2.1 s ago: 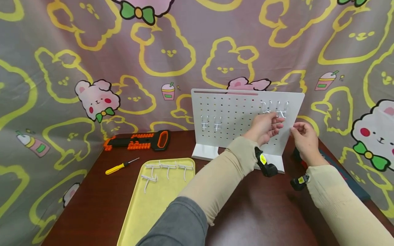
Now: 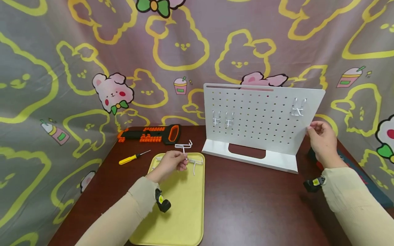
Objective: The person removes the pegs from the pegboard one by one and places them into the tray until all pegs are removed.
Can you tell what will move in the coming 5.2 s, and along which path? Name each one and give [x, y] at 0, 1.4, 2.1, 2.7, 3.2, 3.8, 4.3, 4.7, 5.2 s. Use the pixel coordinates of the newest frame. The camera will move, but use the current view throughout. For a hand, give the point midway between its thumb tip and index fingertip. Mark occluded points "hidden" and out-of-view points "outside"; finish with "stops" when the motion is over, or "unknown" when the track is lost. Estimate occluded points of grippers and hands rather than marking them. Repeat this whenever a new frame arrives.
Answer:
white metal peg hook: [183, 147] [173, 172] stops
left hand: [187, 158] [174, 183] [179, 168] [216, 140] [249, 123] [276, 111] [300, 118] [306, 117] [305, 115]

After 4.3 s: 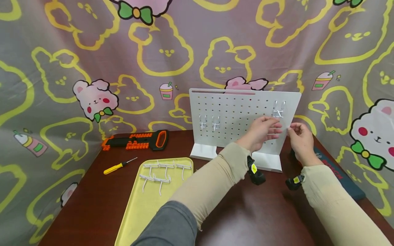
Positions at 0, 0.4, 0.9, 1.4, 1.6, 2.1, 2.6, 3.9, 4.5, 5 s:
white metal peg hook: [278, 111] [278, 110] [279, 109] [284, 112] [289, 118] [251, 117] [208, 127] [178, 171] [180, 178] [180, 178]
left hand: [280, 120] [285, 118] [285, 117] [291, 124] [290, 131] [249, 132] [206, 140] [174, 185] [177, 190] [175, 188]

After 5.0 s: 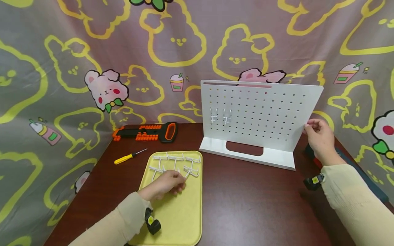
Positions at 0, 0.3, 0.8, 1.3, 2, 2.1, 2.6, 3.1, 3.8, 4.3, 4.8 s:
white metal peg hook: [214, 116] [214, 116] [214, 116] [214, 116] [214, 116] [214, 116] [214, 117] [203, 120] [176, 141] [162, 156] [149, 170]
left hand: [185, 182] [183, 180] [193, 141] [201, 117] [214, 121] [214, 121] [216, 122] [206, 130] [177, 151] [160, 164] [147, 180]

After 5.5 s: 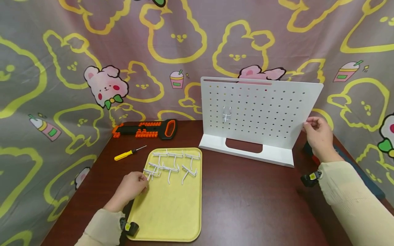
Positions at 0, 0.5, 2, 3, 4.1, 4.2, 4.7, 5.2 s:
white metal peg hook: [227, 115] [227, 115] [227, 115] [227, 115] [220, 117] [218, 120] [191, 137] [174, 160]
left hand: [145, 185] [146, 185] [212, 124] [230, 120] [223, 125] [221, 127] [193, 146] [175, 169]

